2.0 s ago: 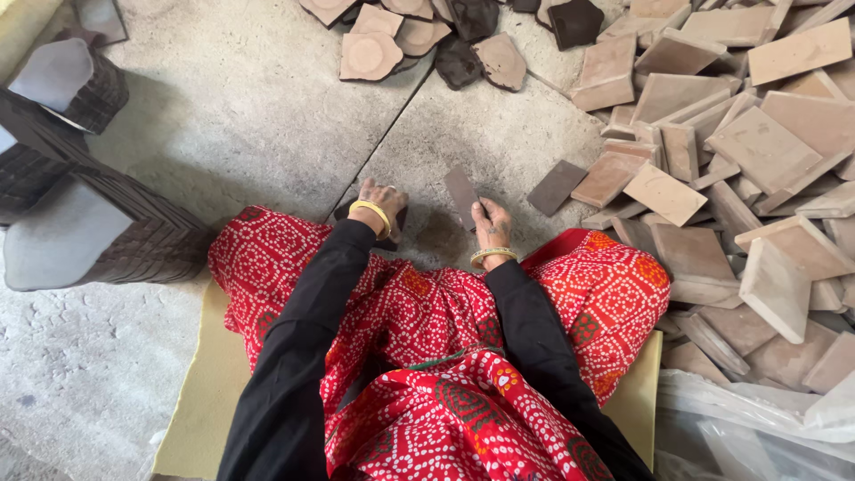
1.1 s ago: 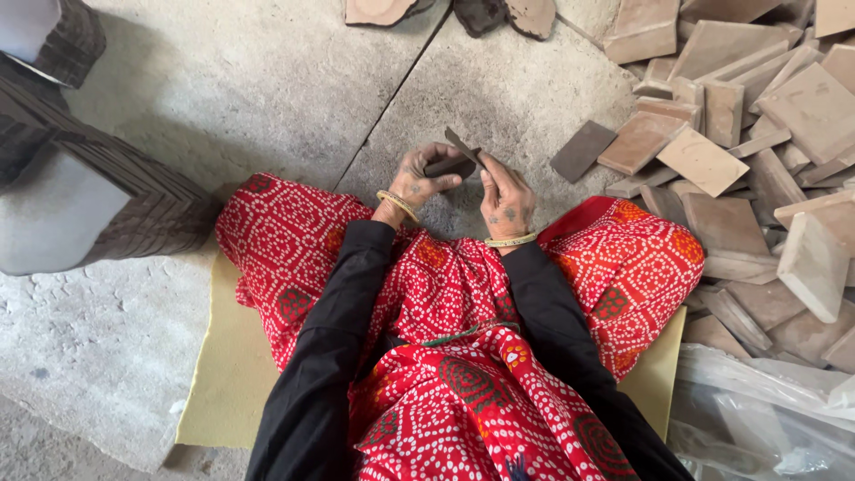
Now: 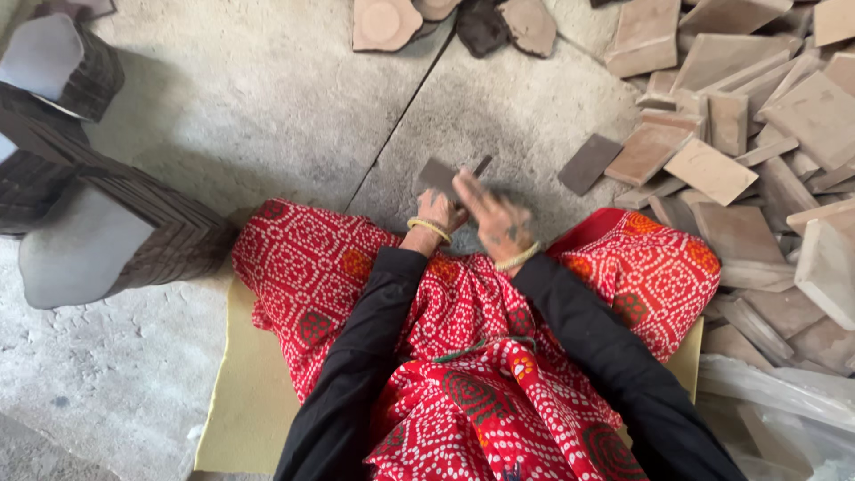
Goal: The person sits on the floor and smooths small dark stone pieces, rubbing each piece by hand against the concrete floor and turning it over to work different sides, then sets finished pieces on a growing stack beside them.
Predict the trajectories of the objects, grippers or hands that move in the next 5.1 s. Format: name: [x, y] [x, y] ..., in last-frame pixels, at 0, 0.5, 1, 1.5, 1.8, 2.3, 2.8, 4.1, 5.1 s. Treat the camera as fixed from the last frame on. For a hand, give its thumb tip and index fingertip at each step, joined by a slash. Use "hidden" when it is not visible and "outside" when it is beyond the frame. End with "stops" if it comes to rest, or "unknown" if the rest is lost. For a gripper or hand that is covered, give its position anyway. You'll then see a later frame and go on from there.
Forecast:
flat rectangular abrasive stone: [448, 183] [479, 156] [447, 184] [480, 161] [482, 157] [480, 159] [465, 168] [472, 167] [452, 178]
small dark stone tile: [469, 182] [468, 192] [468, 180] [458, 190] [471, 192] [471, 192] [464, 197] stops
left hand: [468, 212]/[461, 205] [467, 206]/[467, 181] [465, 203]/[461, 186] [462, 201]/[460, 177] [463, 209]/[469, 180] [463, 208]/[468, 174] [463, 214]/[462, 183] [470, 206]/[467, 187] [464, 208]/[459, 196]
right hand: [494, 202]/[463, 175] [507, 198]/[485, 157] [491, 210]/[461, 178] [492, 188]/[489, 161] [492, 184]/[489, 157] [491, 179]/[486, 156] [487, 181]/[480, 157] [481, 196]/[474, 171] [479, 196]/[462, 172]

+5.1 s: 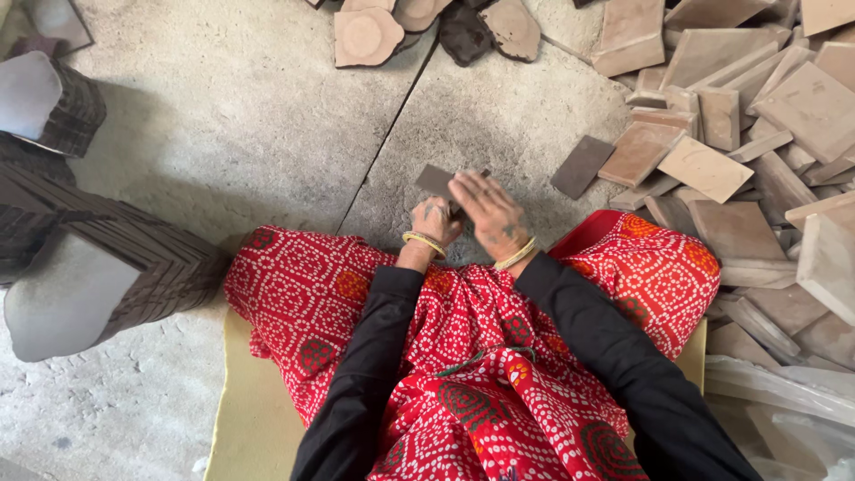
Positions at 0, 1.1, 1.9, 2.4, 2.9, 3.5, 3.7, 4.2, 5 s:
flat rectangular abrasive stone: [445, 187] [431, 191] [455, 178] [440, 200] [442, 189] [445, 199] [444, 199] [451, 174] [469, 162]
small dark stone tile: [458, 206] [431, 210] [442, 199] [455, 203] [449, 207] [461, 194] [459, 191] [452, 213] [448, 204]
left hand: [460, 214]/[454, 203] [444, 227]/[426, 211] [446, 214]/[443, 190] [458, 227]/[450, 218] [449, 220]/[444, 210] [463, 229]/[460, 216] [463, 230]/[459, 213] [454, 231]/[449, 200] [447, 224]/[446, 193]
right hand: [473, 203]/[455, 181] [453, 209]/[443, 187] [473, 199]/[469, 178] [479, 218]/[450, 190] [477, 212]/[448, 185] [454, 215]/[459, 196] [456, 207]/[458, 195] [453, 189]/[458, 181] [470, 177]/[472, 171]

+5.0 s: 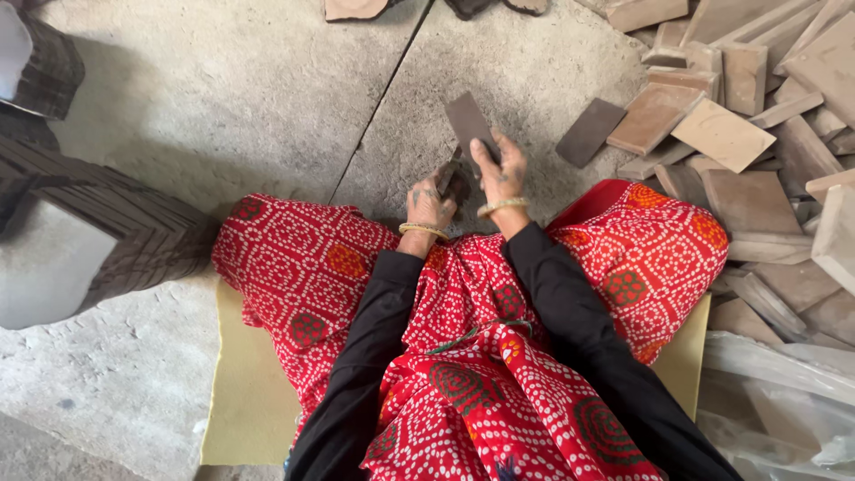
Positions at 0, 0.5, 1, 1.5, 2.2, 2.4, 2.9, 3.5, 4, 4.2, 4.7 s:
flat rectangular abrasive stone: [472, 127] [450, 136] [452, 135] [458, 123] [440, 137] [446, 136] [446, 140] [457, 132] [435, 159] [451, 143] [443, 152]
left hand: [447, 192]/[448, 160] [461, 200]/[452, 163] [455, 200]/[451, 161] [456, 200]/[442, 161] [451, 195]/[449, 165] [449, 197]/[451, 164] [449, 196]/[451, 169] [457, 210]/[456, 164] [459, 192]/[462, 171] [455, 199]/[457, 167] [460, 192]/[460, 172]
right hand: [472, 144]/[474, 137] [460, 145]/[466, 134] [458, 143]/[458, 135] [459, 126]/[460, 124] [447, 143]/[449, 135] [448, 150]/[450, 144] [457, 146]/[461, 140] [459, 146]/[463, 135] [446, 164]/[448, 153] [452, 161]/[456, 149] [452, 161]/[461, 149]

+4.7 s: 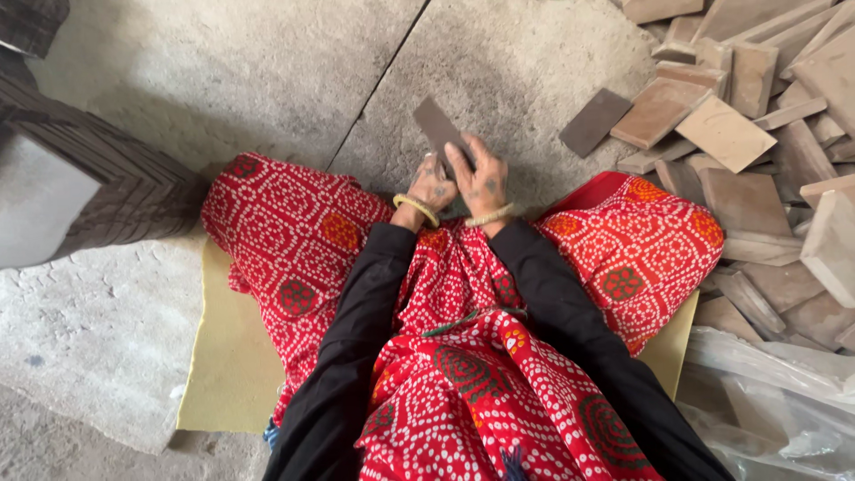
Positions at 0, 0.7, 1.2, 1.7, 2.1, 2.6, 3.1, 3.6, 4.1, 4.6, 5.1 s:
flat rectangular abrasive stone: [444, 132] [488, 107] [471, 114] [470, 112] [465, 111] [445, 129] [432, 136] [450, 119] [454, 113] [442, 114] [442, 119]
left hand: [456, 176]/[458, 156] [454, 188]/[463, 129] [459, 191]/[461, 138] [460, 184]/[458, 139] [458, 189]/[460, 139] [449, 192]/[439, 142] [446, 195]/[443, 158] [450, 168]/[441, 130] [457, 171]/[447, 136] [451, 179]/[445, 132] [440, 188]/[434, 137]
right hand: [452, 142]/[463, 131] [498, 123]/[493, 123] [476, 126]/[481, 119] [470, 123]/[474, 120] [472, 117]/[471, 116] [450, 142]/[450, 146] [445, 146]/[445, 147] [461, 148]/[465, 134] [461, 131]/[466, 125] [453, 123]/[456, 125] [454, 122]/[454, 128]

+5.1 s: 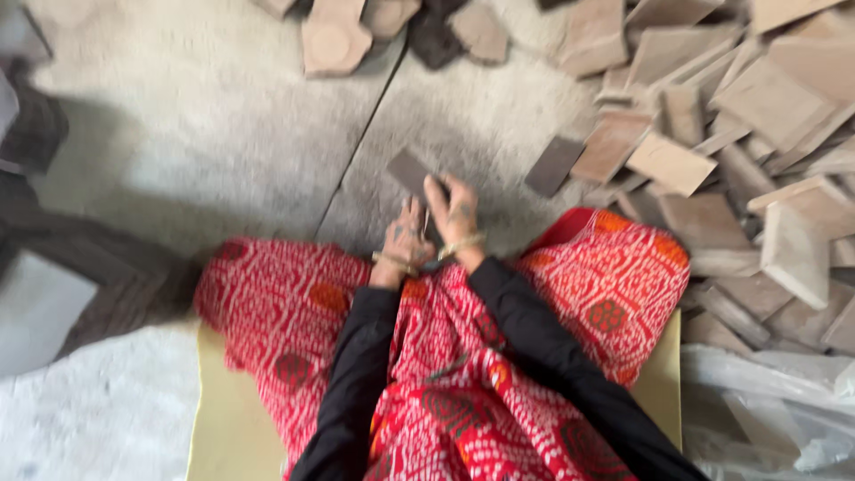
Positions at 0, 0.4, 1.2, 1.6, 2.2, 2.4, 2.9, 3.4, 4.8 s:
flat rectangular abrasive stone: [417, 178] [414, 178] [425, 179] [407, 190] [454, 176] [433, 182] [421, 175] [414, 173] [401, 185]
left hand: [425, 240]/[414, 193] [426, 240]/[417, 190] [422, 248]/[422, 194] [422, 243]/[412, 218] [434, 227]/[433, 197] [429, 229]/[431, 204] [427, 232]/[420, 207] stops
right hand: [428, 179]/[430, 184] [426, 180]/[428, 188] [440, 182]/[437, 187] [415, 195]/[421, 198] [470, 182]/[462, 188] [448, 196]/[444, 191] [429, 183]/[429, 180] [423, 181]/[420, 185] [410, 190]/[415, 196]

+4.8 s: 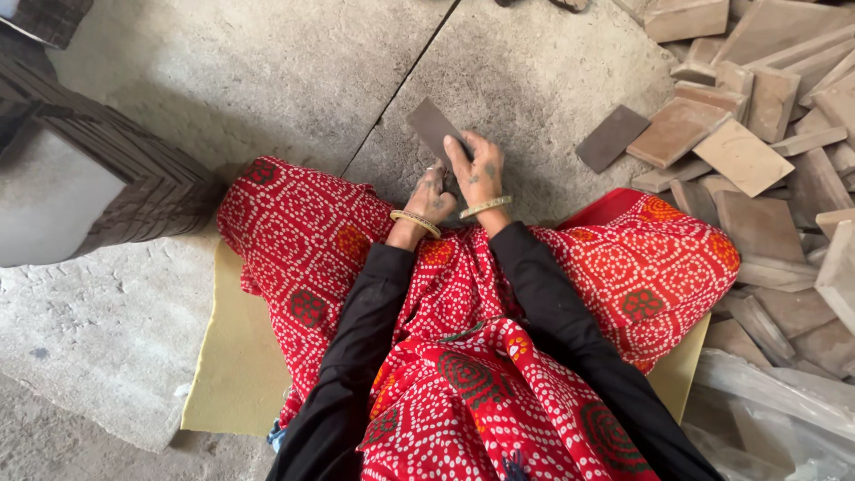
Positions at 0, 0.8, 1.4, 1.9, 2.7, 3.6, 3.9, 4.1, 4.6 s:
flat rectangular abrasive stone: [438, 132] [454, 122] [452, 136] [444, 137] [473, 129] [459, 164] [485, 145] [494, 130] [487, 128]
small dark stone tile: [444, 176] [452, 173] [443, 179] [442, 183] [440, 164] [473, 149] [495, 171] [495, 156] [491, 164]
left hand: [449, 193]/[453, 157] [442, 198]/[447, 156] [441, 199]/[448, 153] [445, 200]/[443, 156] [440, 193]/[441, 144] [473, 178]/[467, 141] [498, 173]/[483, 156] [510, 168]/[490, 137] [491, 180]/[479, 143]
right hand: [446, 139]/[450, 146] [460, 133]/[466, 128] [467, 151]/[463, 146] [454, 147]/[464, 137] [483, 121]/[482, 119] [475, 185]/[474, 149] [492, 162]/[497, 138] [501, 140]/[510, 126] [489, 139]/[498, 121]

